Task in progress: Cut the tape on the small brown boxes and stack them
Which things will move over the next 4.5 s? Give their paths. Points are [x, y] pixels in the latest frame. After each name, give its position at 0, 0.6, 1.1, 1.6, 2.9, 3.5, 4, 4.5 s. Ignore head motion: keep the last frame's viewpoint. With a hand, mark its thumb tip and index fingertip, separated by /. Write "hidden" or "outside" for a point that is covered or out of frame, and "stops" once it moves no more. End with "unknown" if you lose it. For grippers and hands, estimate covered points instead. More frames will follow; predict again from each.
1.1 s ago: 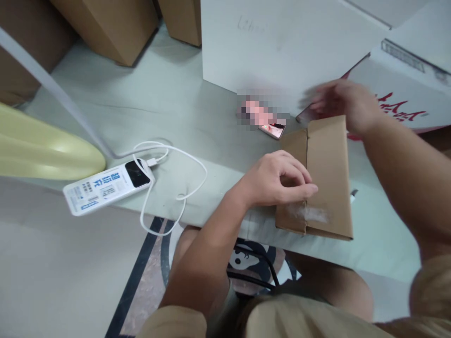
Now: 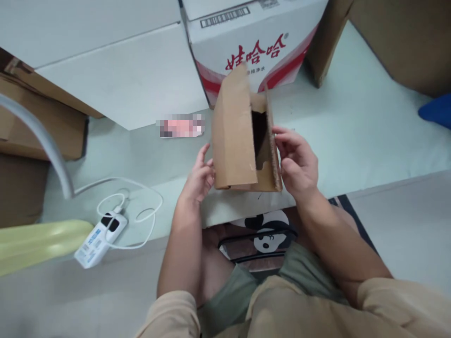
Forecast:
small brown cardboard box: [243, 136] [238, 147] [218, 153] [253, 129] [263, 153] [259, 147] [261, 147] [260, 151]
white utility knife: [288, 143] [288, 143] [288, 143] [288, 143] [359, 120] [342, 199] [320, 209] [394, 212]
left hand: [217, 171]/[214, 145] [241, 190]/[248, 161] [176, 182]/[192, 170] [208, 167]/[212, 160] [258, 192]/[258, 166] [266, 190]/[264, 164] [266, 191]/[264, 167] [272, 194]/[259, 164]
right hand: [283, 160]/[270, 133] [254, 176]/[238, 157] [250, 162]/[245, 154] [285, 173]/[263, 153] [329, 138]/[340, 120] [302, 181]/[288, 182] [289, 184]/[282, 190] [359, 195]/[347, 177]

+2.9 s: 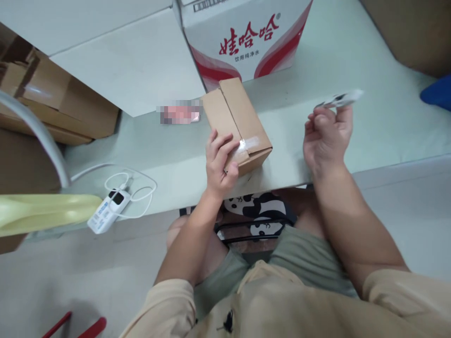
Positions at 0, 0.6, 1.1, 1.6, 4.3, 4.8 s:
small brown cardboard box: [237, 127] [237, 122] [239, 122] [244, 125] [235, 137] [289, 66]
white utility knife: [341, 100] [299, 164] [285, 176] [336, 169] hidden [271, 146]
left hand: [236, 165]/[239, 144] [244, 164]/[245, 142] [244, 165]/[245, 144] [249, 169]/[242, 143] [180, 134]/[188, 133] [157, 142]/[168, 138]
right hand: [312, 119]/[324, 102] [268, 150]/[260, 154] [261, 156]/[255, 161] [309, 157]/[304, 144] [284, 128]/[282, 125] unknown

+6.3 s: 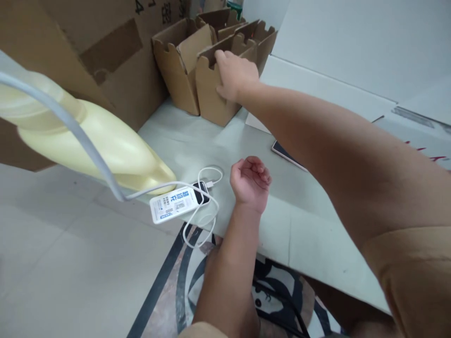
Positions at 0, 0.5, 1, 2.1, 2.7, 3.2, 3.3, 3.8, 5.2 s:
small brown cardboard box: [222, 84] [290, 171] [345, 224] [358, 186] [339, 194] [346, 205] [346, 205] [358, 208] [356, 209]
white utility knife: [378, 241] [378, 241] [378, 241] [378, 241] [378, 241] [398, 238] [404, 243] outside hidden
left hand: [245, 160]/[254, 164] [250, 159]/[247, 147] [401, 220]/[395, 218] [370, 215]/[343, 222] [410, 245]/[398, 224] [427, 264]/[398, 232] [423, 272]/[399, 235] [434, 281]/[434, 245] [430, 281]/[415, 248]
right hand: [215, 71]/[217, 68] [368, 194]/[362, 196] outside outside [416, 284]/[407, 260] [387, 243]/[384, 238] [399, 247]/[400, 242] outside unknown

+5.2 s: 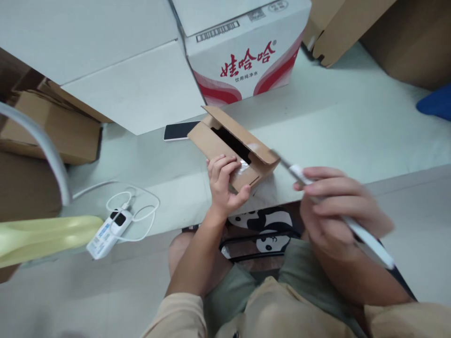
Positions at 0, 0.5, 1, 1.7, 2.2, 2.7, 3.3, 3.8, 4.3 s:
small brown cardboard box: [234, 150] [217, 149] [232, 141] [245, 167] [233, 159] [241, 156] [265, 155] [254, 173] [246, 201]
white utility knife: hidden [290, 159] [301, 156] stops
left hand: [249, 185]/[240, 165] [198, 189]/[197, 164] [219, 176]/[205, 160] unknown

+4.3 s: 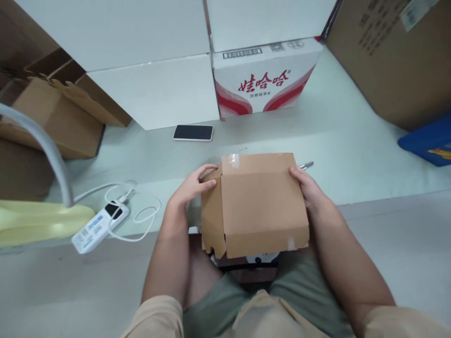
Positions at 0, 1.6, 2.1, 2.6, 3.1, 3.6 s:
small brown cardboard box: [255, 205] hidden [324, 78] stops
small brown cardboard box: [95, 100] [95, 100] [95, 100] [95, 100] [89, 93] [141, 156]
left hand: [218, 182]/[218, 169] [213, 166]/[212, 168] [200, 165]/[201, 167] [157, 169]/[161, 171] [133, 172]/[138, 174] [79, 190]/[70, 186]

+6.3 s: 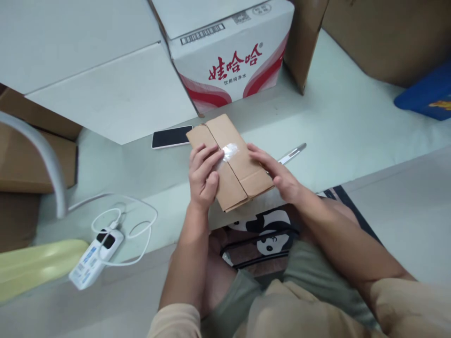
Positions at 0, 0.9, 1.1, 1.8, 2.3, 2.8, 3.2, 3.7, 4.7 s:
small brown cardboard box: [230, 161] [231, 162] [226, 163] [225, 161] [230, 163] [227, 163] [219, 155] [235, 145] [244, 168]
white utility knife: [292, 155] [305, 170] [275, 178] [266, 184] [267, 185] [280, 155] [286, 141] [280, 129] [280, 129]
left hand: [215, 174]/[221, 152] [228, 175]/[232, 160] [228, 175]/[232, 160] [228, 174]/[231, 161] [231, 174]/[232, 161] [222, 176]/[224, 162] [199, 173]/[196, 160] [184, 162]/[196, 161] unknown
right hand: [268, 177]/[251, 154] [276, 170]/[270, 166] [252, 178]/[248, 178] [251, 186]/[245, 186] [252, 187]/[248, 187] unknown

